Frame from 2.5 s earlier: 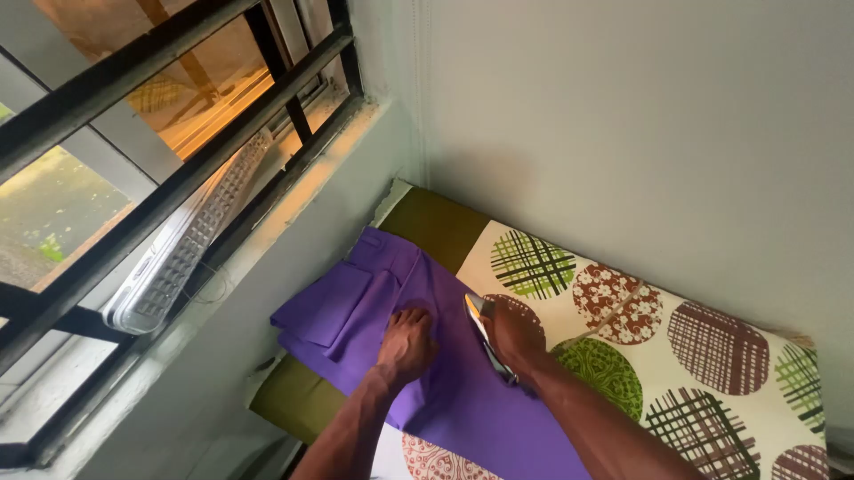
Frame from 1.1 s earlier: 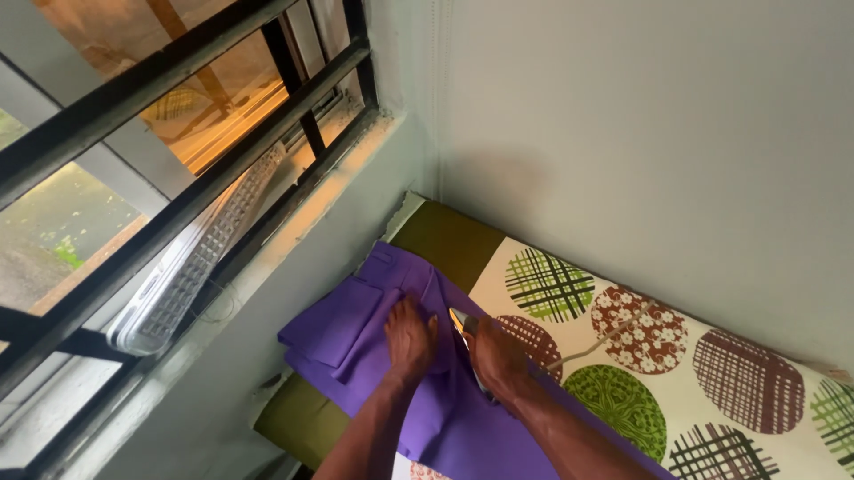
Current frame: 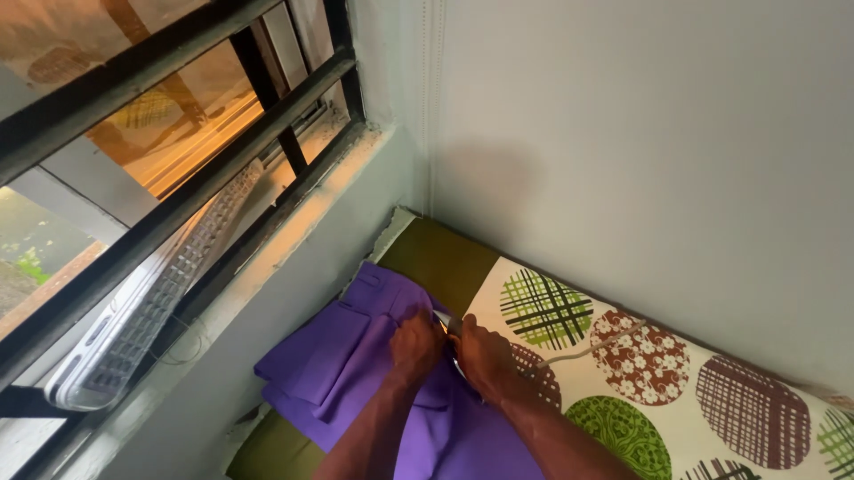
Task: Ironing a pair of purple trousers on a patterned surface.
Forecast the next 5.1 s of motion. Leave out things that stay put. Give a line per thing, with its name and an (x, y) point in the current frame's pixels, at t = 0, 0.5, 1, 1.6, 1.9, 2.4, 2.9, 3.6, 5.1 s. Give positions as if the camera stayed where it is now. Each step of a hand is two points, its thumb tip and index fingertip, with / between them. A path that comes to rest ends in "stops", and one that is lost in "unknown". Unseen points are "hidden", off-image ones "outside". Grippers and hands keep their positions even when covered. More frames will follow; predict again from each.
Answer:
grey and silver clothes iron: (459, 345) (452, 325) (444, 301) (470, 335) (485, 363) (477, 381) (474, 413) (495, 418) (467, 448)
purple trousers: (414, 400) (413, 391) (417, 389) (425, 408) (430, 416) (425, 417) (427, 415) (438, 430) (434, 442)
left hand: (437, 324)/(428, 323) (427, 322)/(420, 323) (427, 335)/(413, 315) (434, 373)/(435, 353) (468, 425)/(470, 408) (457, 440)/(455, 415) (444, 442)/(438, 422) (414, 453)/(410, 440) (355, 443)/(357, 432)
right hand: (451, 338)/(470, 334) (443, 311)/(463, 308) (435, 284)/(451, 281) (462, 315)/(480, 309) (482, 347)/(500, 342) (468, 366)/(489, 361) (466, 401)/(486, 388) (485, 391)/(489, 366) (452, 435)/(464, 408)

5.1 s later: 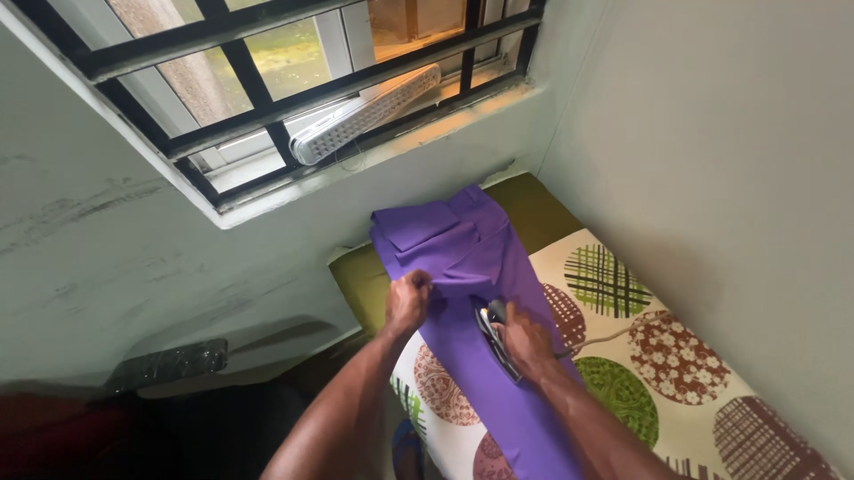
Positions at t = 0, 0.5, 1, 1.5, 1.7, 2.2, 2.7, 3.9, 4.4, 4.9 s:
grey and silver clothes iron: (500, 340) (492, 333) (474, 327) (467, 333) (464, 333) (446, 315) (431, 305) (396, 266) (395, 252) (392, 255)
purple trousers: (480, 313) (475, 307) (479, 298) (488, 309) (489, 306) (487, 299) (492, 299) (495, 294) (502, 286) (504, 287)
left hand: (426, 283)/(429, 278) (433, 265)/(441, 254) (447, 273)/(450, 250) (418, 287)/(407, 293) (421, 280)/(414, 278) (421, 257)/(422, 253) (416, 239)/(402, 240) (382, 242)/(384, 233) (372, 247)/(378, 228) (375, 238)/(379, 229)
right hand: (493, 324)/(511, 313) (489, 319)/(506, 310) (472, 315)/(487, 306) (461, 317)/(478, 308) (460, 319)/(477, 310) (444, 305)/(462, 297) (427, 293)/(445, 287) (395, 255)/(413, 252) (392, 240)/(408, 235) (400, 244)/(409, 237)

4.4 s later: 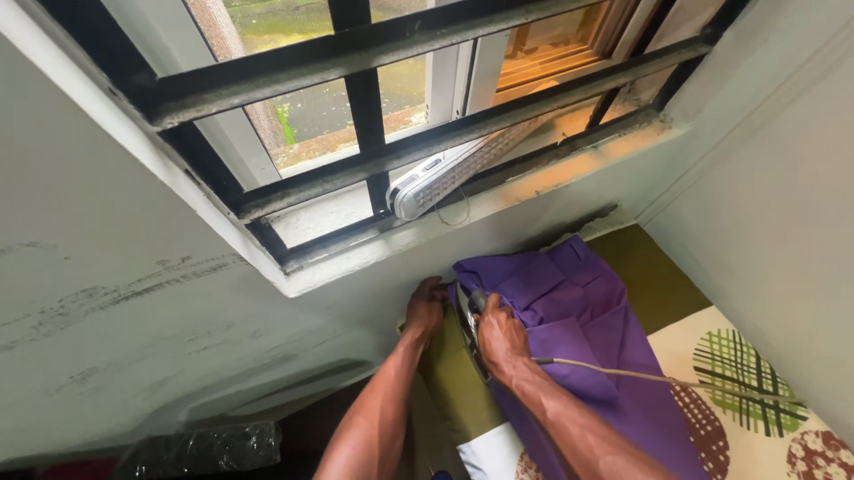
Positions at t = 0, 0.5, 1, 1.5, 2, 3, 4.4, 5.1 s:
grey and silver clothes iron: (476, 329) (471, 330) (471, 347) (481, 356) (482, 367) (552, 436) (603, 466) (580, 478)
purple trousers: (582, 360) (585, 362) (575, 371) (575, 374) (574, 372) (570, 400) stops
left hand: (433, 300)/(440, 277) (438, 290)/(440, 277) (439, 295)/(440, 290) (439, 296)/(441, 293) (436, 296)/(440, 293) (448, 322)/(439, 302) (499, 476)/(505, 430) (501, 477)/(498, 425)
right hand: (474, 315)/(494, 309) (481, 318)/(493, 309) (484, 339)/(495, 332) (501, 345)/(505, 340) (502, 361)/(508, 346) (553, 419)/(575, 418) (604, 450)/(624, 445) (578, 468)/(597, 454)

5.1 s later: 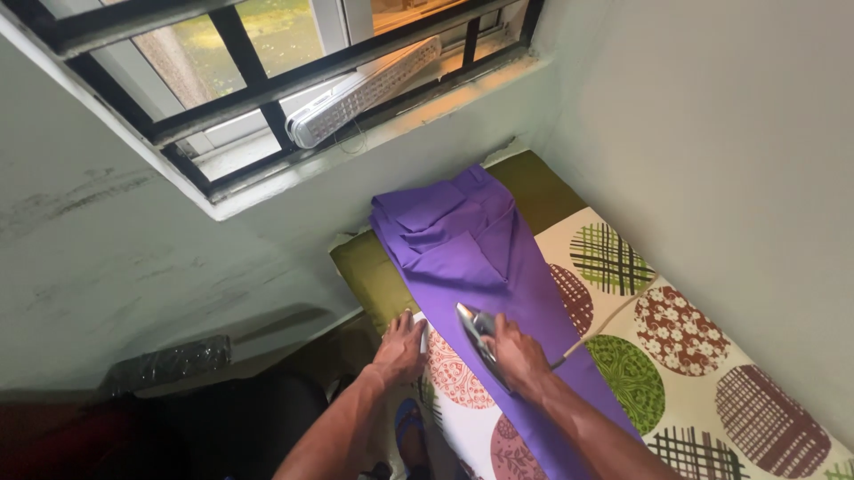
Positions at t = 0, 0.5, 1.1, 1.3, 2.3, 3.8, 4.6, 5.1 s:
grey and silver clothes iron: (486, 345) (491, 360) (566, 387) (548, 409) (543, 454) (603, 450) (559, 347) (577, 351)
purple trousers: (494, 307) (494, 307) (486, 337) (484, 335) (496, 327) (466, 311) stops
left hand: (426, 357)/(423, 318) (449, 368)/(444, 355) (469, 382)/(467, 385) (473, 390)/(473, 396) (489, 432)/(470, 389) outside/(539, 430) (563, 430)/(523, 359) (563, 427)/(521, 356)
right hand: (482, 336)/(500, 327) (488, 350)/(506, 339) (563, 371)/(585, 366) (550, 401)/(560, 387) (545, 454)/(561, 437) (606, 441)/(615, 424) (559, 324)/(573, 300) (580, 329)/(584, 321)

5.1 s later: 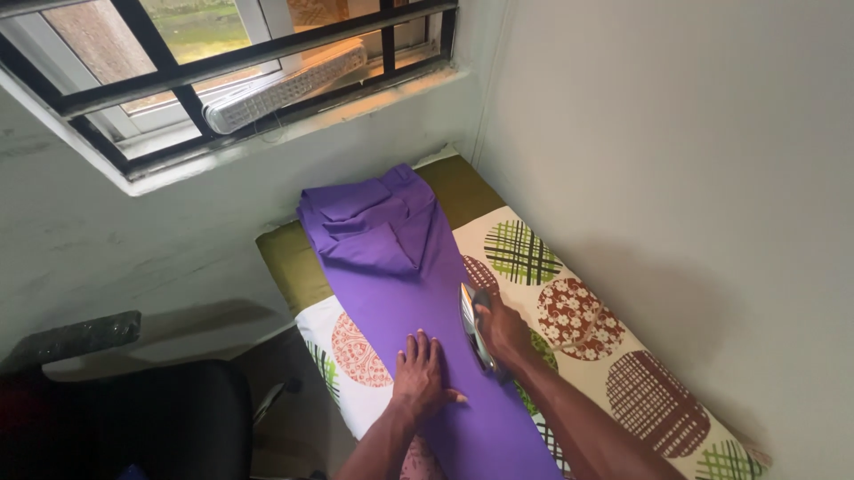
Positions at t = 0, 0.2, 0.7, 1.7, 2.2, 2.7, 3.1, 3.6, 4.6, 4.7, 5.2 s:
grey and silver clothes iron: (479, 328) (495, 345) (501, 377) (550, 421) outside outside outside outside outside outside (517, 476)
purple trousers: (416, 313) (416, 313) (416, 313) (416, 313) (416, 313) (416, 313) (477, 407) (474, 405) (482, 391) (486, 389) (483, 376)
left hand: (464, 401)/(431, 335) (464, 404)/(435, 340) (478, 434)/(454, 368) outside/(480, 447) outside outside outside outside outside outside outside
right hand: (480, 307)/(488, 302) (496, 324)/(504, 322) (508, 361)/(518, 347) (549, 394)/(559, 389) outside/(555, 470) outside outside outside outside outside (497, 455)/(503, 439)

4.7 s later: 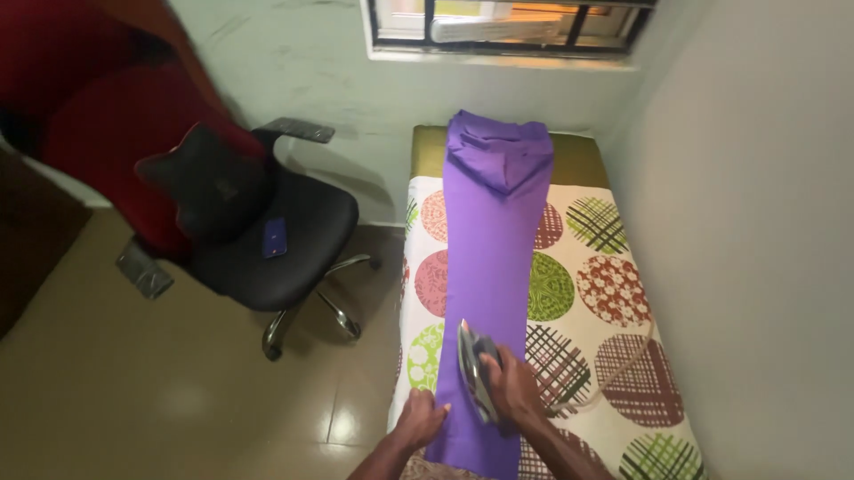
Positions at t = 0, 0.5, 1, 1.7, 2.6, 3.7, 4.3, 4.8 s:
grey and silver clothes iron: (479, 371) (477, 326) (471, 318) (469, 330) (469, 285) (461, 275) (455, 291) (456, 294)
purple trousers: (490, 273) (492, 265) (493, 258) (492, 262) (491, 243) (489, 235) (487, 237) (488, 246)
left hand: (447, 407)/(431, 405) (452, 388)/(440, 389) (448, 385)/(443, 390) (450, 375)/(437, 382) (450, 339)/(444, 343) (448, 334)/(444, 339) (448, 338)/(444, 343) (449, 341)/(443, 346)
right hand: (485, 354)/(491, 349) (471, 299)/(482, 302) (467, 291)/(470, 297) (462, 309)/(467, 309) (465, 261)/(471, 268) (462, 273)/(475, 262) (460, 291)/(467, 279) (462, 297)/(471, 284)

